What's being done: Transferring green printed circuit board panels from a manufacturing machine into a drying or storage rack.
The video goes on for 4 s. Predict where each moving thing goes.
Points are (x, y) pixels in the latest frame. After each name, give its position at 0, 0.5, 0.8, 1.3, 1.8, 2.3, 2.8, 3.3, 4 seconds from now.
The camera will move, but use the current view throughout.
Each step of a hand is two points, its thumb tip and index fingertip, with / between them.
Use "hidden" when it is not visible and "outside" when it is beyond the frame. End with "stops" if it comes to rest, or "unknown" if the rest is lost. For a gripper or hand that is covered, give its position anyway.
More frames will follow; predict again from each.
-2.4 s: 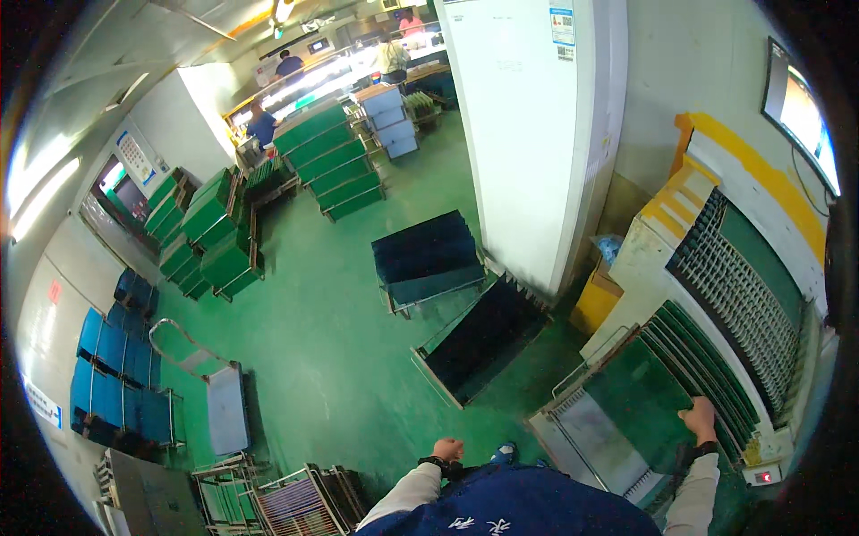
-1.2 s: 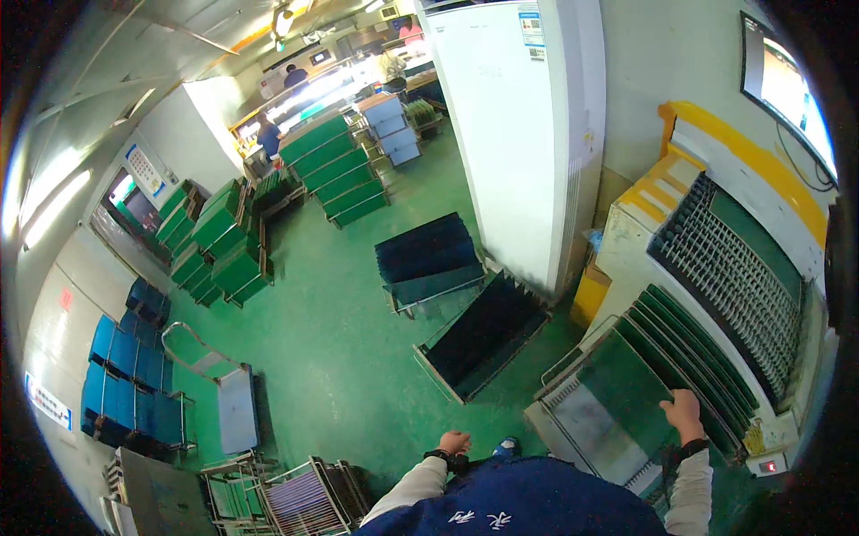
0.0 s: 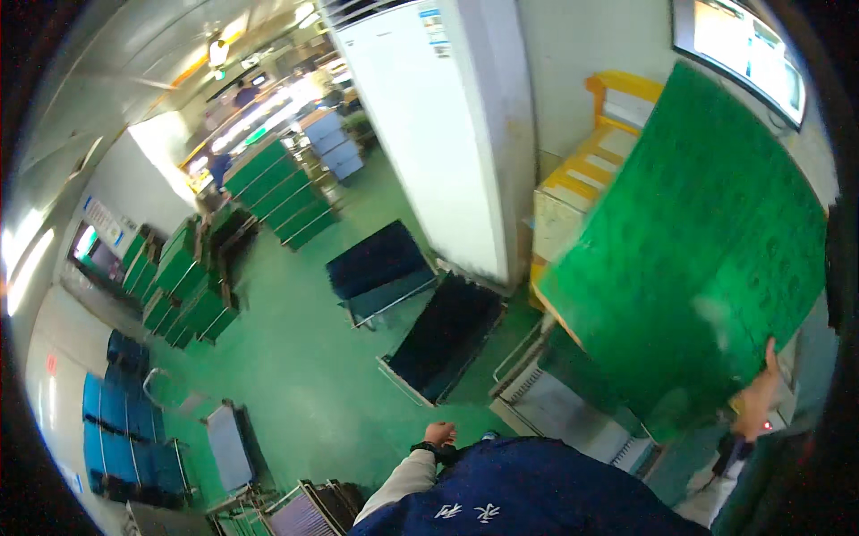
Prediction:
green circuit board panel: (687, 261) (701, 262) (709, 257) (710, 250) (702, 241) stops
left hand: (454, 424)/(455, 428) (444, 424)/(444, 428) (440, 432)/(438, 436) (441, 434)/(439, 433) (442, 442)/(440, 440) (440, 437)/(441, 441) (442, 447)/(442, 450) (440, 456)/(440, 459) (435, 458)/(435, 461)
right hand: (764, 346)/(759, 338) (713, 326)/(711, 325) (704, 316)/(703, 320) (698, 309)/(685, 313) (696, 310)/(681, 312) (650, 354)/(649, 352) (632, 386)/(635, 369) (627, 397)/(627, 382) (617, 381)/(621, 376)

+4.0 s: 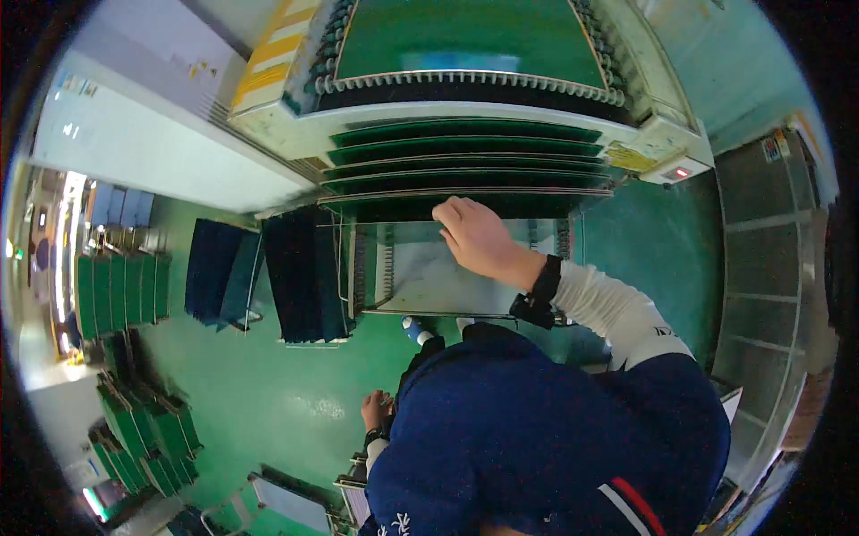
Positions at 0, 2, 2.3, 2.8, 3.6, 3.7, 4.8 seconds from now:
left hand: (375, 389)/(379, 390) (365, 363)/(371, 365) stops
right hand: (447, 233)/(446, 226) (459, 208)/(472, 193) stops

